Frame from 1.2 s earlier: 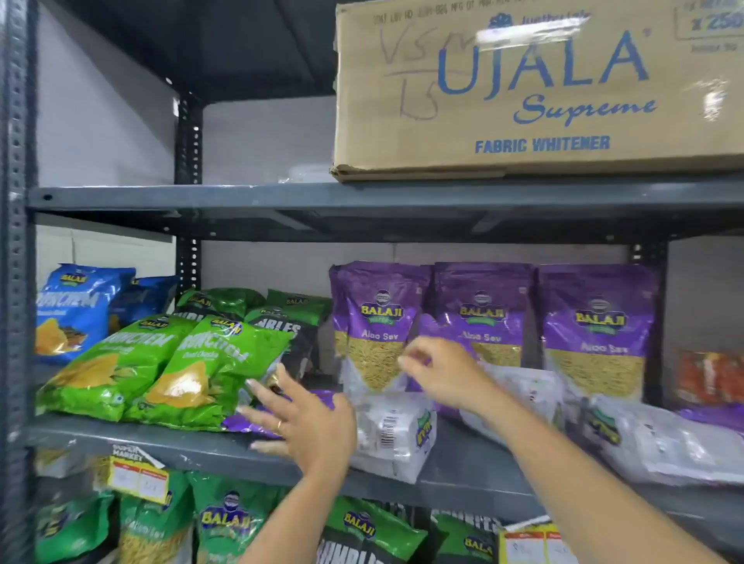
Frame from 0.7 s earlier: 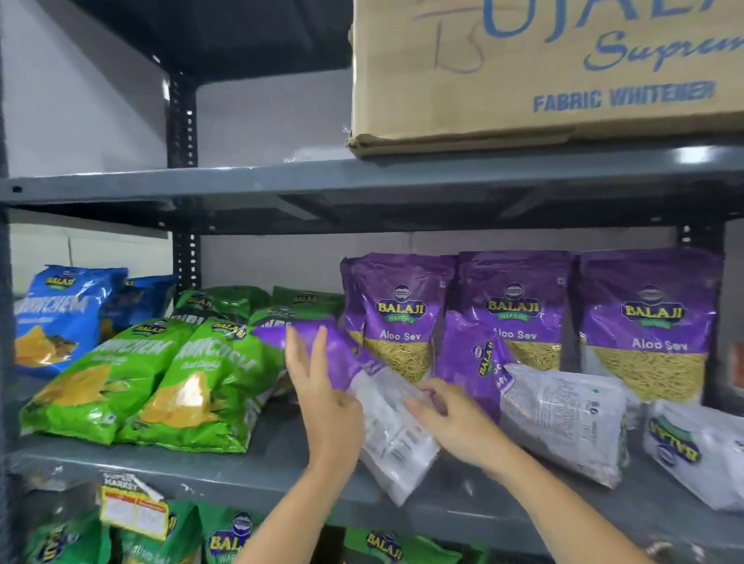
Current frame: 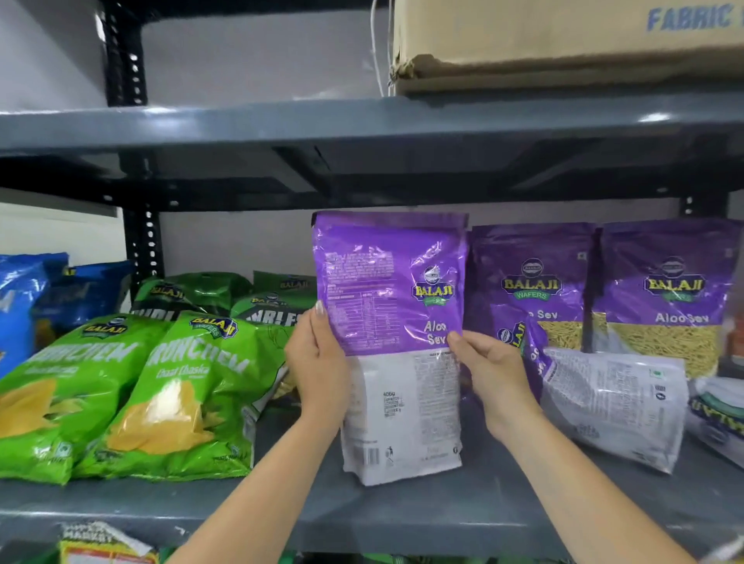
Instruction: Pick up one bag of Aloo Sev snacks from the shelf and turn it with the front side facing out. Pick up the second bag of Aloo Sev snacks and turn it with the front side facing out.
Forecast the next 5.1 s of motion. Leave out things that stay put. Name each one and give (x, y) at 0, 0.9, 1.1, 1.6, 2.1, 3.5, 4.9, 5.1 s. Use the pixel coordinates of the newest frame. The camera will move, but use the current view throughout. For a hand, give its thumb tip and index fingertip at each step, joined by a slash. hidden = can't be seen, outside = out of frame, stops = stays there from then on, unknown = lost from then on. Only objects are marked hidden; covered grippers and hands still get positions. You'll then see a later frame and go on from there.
purple Balaji Aloo Sev bag: (587, 395) (587, 395) (587, 395) (587, 395) (581, 392) (590, 339) (552, 331) (554, 334)
purple Balaji Aloo Sev bag: (721, 419) (721, 419) (721, 419) (721, 419) (721, 419) (721, 419) (721, 419) outside
left hand: (318, 308)/(337, 337) (400, 365)/(379, 358) (412, 386)/(382, 364) (367, 373)/(381, 364) (533, 438)/(546, 441) (611, 392)/(591, 345) (560, 367)/(503, 339) (674, 426)/(665, 381)
right hand: (448, 338)/(435, 335) (427, 363)/(428, 346) (425, 363)/(437, 320) (442, 357)/(447, 342) (557, 361)/(564, 356) (679, 322)/(604, 332) (640, 334)/(625, 340) (729, 379)/outside

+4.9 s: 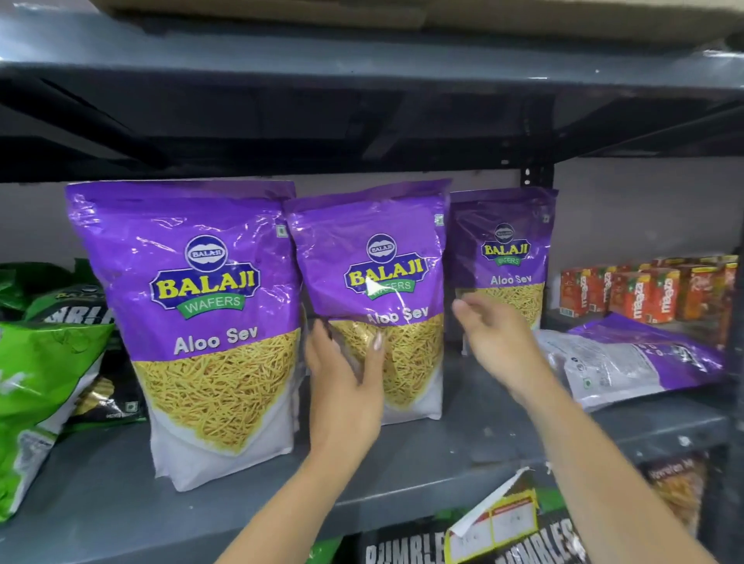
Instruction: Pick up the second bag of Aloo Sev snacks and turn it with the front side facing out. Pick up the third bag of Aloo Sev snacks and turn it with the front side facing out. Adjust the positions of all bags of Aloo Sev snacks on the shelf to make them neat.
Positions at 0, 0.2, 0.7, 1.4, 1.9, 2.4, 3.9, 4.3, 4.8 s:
purple Balaji Aloo Sev bag: (378, 302) (380, 306) (380, 306) (380, 306) (380, 306) (380, 306) (380, 306) (393, 305) (411, 299)
purple Balaji Aloo Sev bag: (628, 363) (608, 366) (594, 379) (578, 290) (539, 287) (566, 289) (555, 283) stops
left hand: (378, 339)/(334, 315) (458, 385)/(454, 343) (554, 331)/(529, 339) (542, 296)/(538, 304) (523, 298)/(483, 271) (619, 297)/(533, 276) (405, 315)/(367, 266) (398, 337)/(338, 285) (419, 334)/(355, 283)
right hand: (453, 299)/(448, 305) (523, 332)/(559, 333) (634, 354)/(663, 385) (640, 320)/(616, 310) (604, 286)/(566, 300) (644, 298)/(601, 317) (503, 291)/(512, 268) (418, 367)/(419, 311) (434, 362)/(440, 307)

